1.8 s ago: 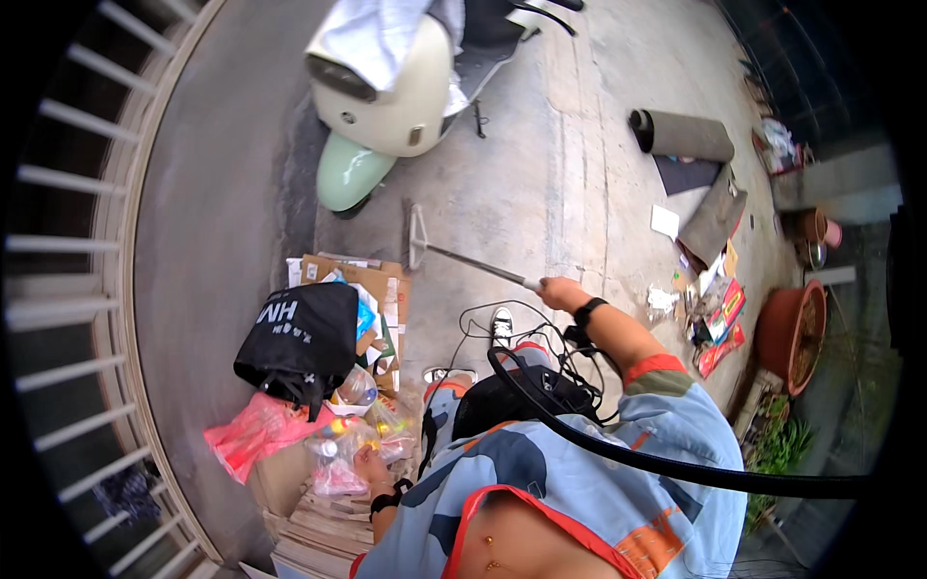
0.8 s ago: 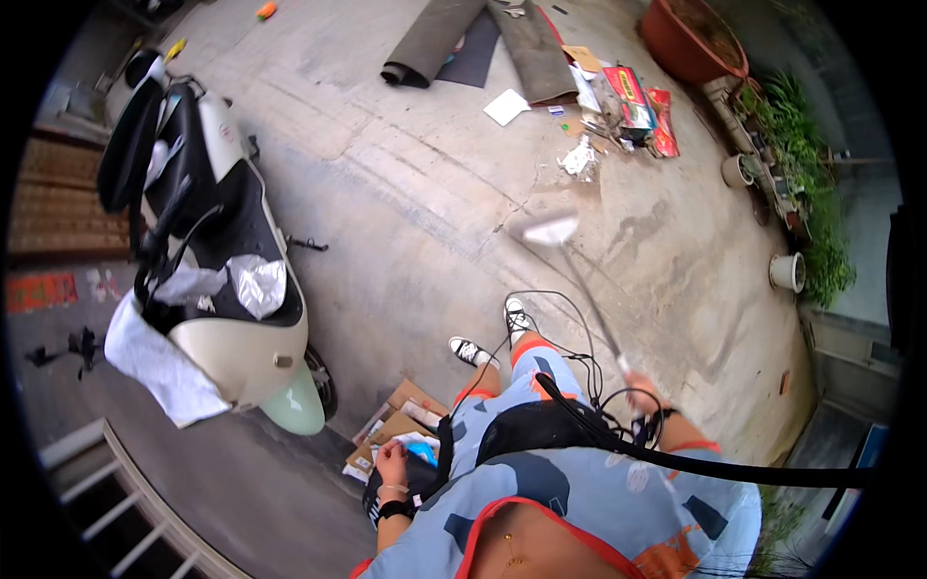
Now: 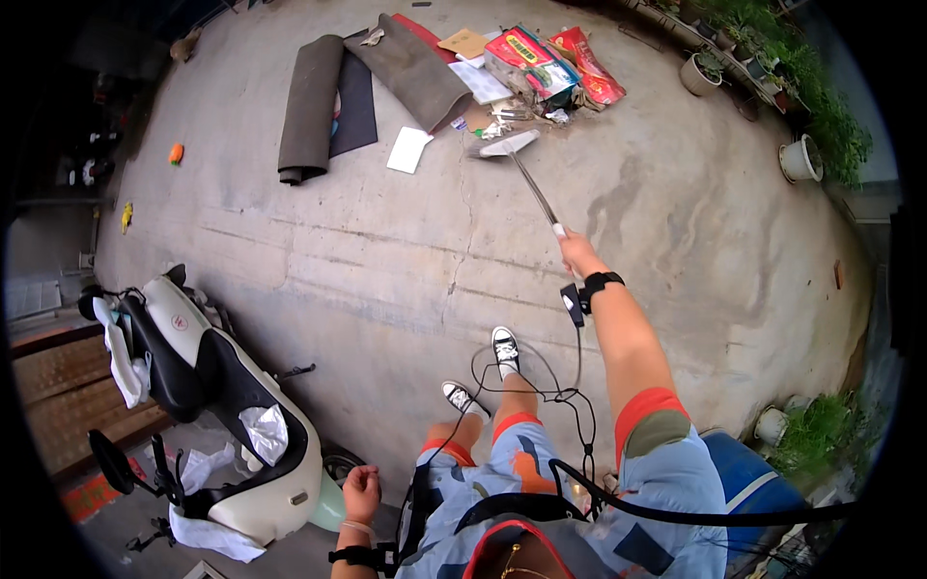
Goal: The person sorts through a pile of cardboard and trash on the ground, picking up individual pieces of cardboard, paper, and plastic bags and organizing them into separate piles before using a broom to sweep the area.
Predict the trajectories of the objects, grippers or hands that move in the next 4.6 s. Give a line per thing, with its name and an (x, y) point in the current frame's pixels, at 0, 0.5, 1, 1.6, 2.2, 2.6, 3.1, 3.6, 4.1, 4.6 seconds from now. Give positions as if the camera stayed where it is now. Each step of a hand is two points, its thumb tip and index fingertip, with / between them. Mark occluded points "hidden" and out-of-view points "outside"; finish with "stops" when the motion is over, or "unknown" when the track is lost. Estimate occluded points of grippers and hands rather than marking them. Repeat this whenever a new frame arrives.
broom with metal handle: (533, 185) (557, 305) (483, 223) (341, 204) (485, 171) (479, 141) (427, 124) (417, 132) (417, 102) (382, 103)
flat white card: (408, 149) (408, 149) (408, 149) (408, 149) (476, 136) (498, 157) (513, 150) stops
left hand: (373, 474)/(375, 472) (376, 463)/(379, 461) (355, 414)/(360, 412) (333, 427)/(336, 425) (312, 407)/(315, 407) (287, 361)/(292, 364) (266, 277)/(274, 283) (262, 171)/(263, 170) (285, 160)/(276, 180) (279, 151)/(290, 160)
right hand: (562, 242)/(562, 235) (608, 394)/(611, 377) (553, 316)/(553, 292) (401, 206)/(403, 196) (561, 208)/(569, 196) (575, 204)/(584, 216) (494, 149)/(512, 165) (449, 136)/(468, 151) (422, 74)/(433, 83) (355, 79)/(361, 86)

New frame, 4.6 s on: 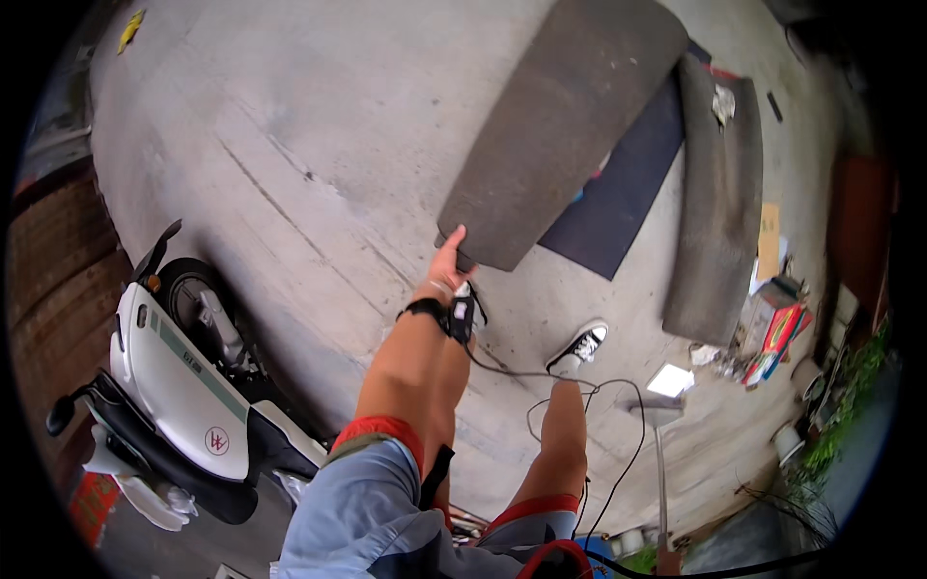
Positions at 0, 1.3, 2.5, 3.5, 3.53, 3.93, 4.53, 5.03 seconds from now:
broom with metal handle: (660, 463) (645, 513) (804, 236) (747, 382) (753, 379) (779, 344) (751, 258) outside
rolled gray and navy mat: (565, 130) outside stops
folded gray and red mat: (717, 210) (717, 210) (717, 210) (708, 204) (710, 199) (601, 58) (155, 105) (171, 56)
crumpled dirty rag: (723, 103) (723, 103) (723, 103) (721, 49) stops
left hand: (453, 225)/(456, 235) (296, 204)/(307, 198) (647, 288)/(635, 273) (730, 191)/(719, 187) (735, 180)/(723, 176) outside (88, 112)/(87, 130) (184, 228)/(177, 215)
right hand: (669, 535)/(661, 550) outside (757, 387)/(745, 388) (644, 561)/(640, 559) (647, 559)/(644, 557) (699, 525)/(691, 526) (708, 494)/(703, 496) (780, 219)/(774, 228)

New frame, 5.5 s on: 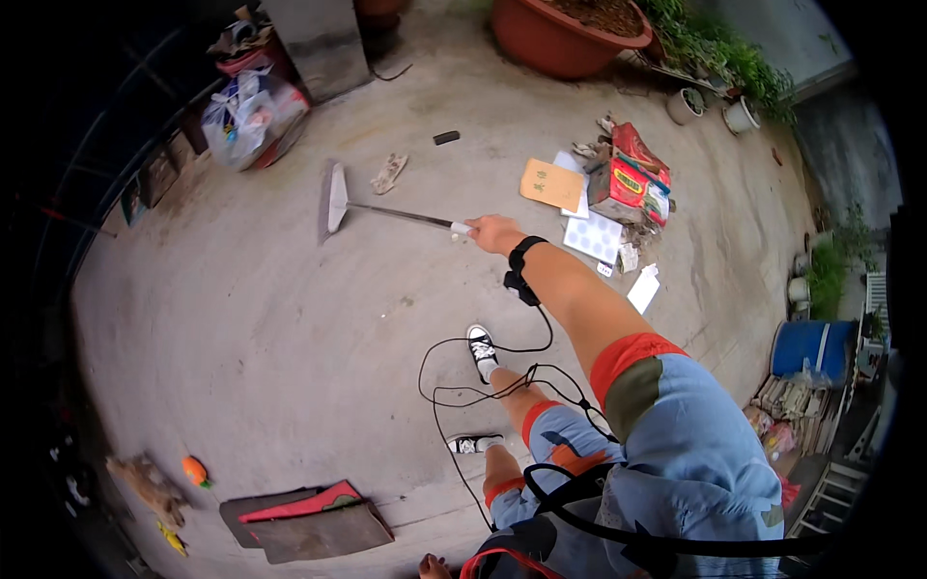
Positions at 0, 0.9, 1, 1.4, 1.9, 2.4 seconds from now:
broom with metal handle: (394, 213) (611, 325) (615, 349) (636, 413) (628, 423) hidden
tan paper booklet: (552, 184) (583, 235) (587, 242) (603, 273) (595, 287) hidden
crumpled dirty rag: (388, 172) (522, 236) (540, 246) (557, 247) (557, 247) hidden
small black rectangular piece: (446, 138) (560, 201) (560, 204) hidden hidden hidden
left hand: (429, 549)/(429, 548) (342, 482)/(343, 481) (330, 482)/(331, 481) (333, 438)/(332, 436) (339, 448)/(336, 445) (272, 403)/(271, 401)
right hand: (470, 233)/(465, 224) (655, 435)/(652, 446) (650, 469)/(644, 480) (649, 512)/(648, 520) (624, 427)/(621, 422) (435, 216)/(434, 212)

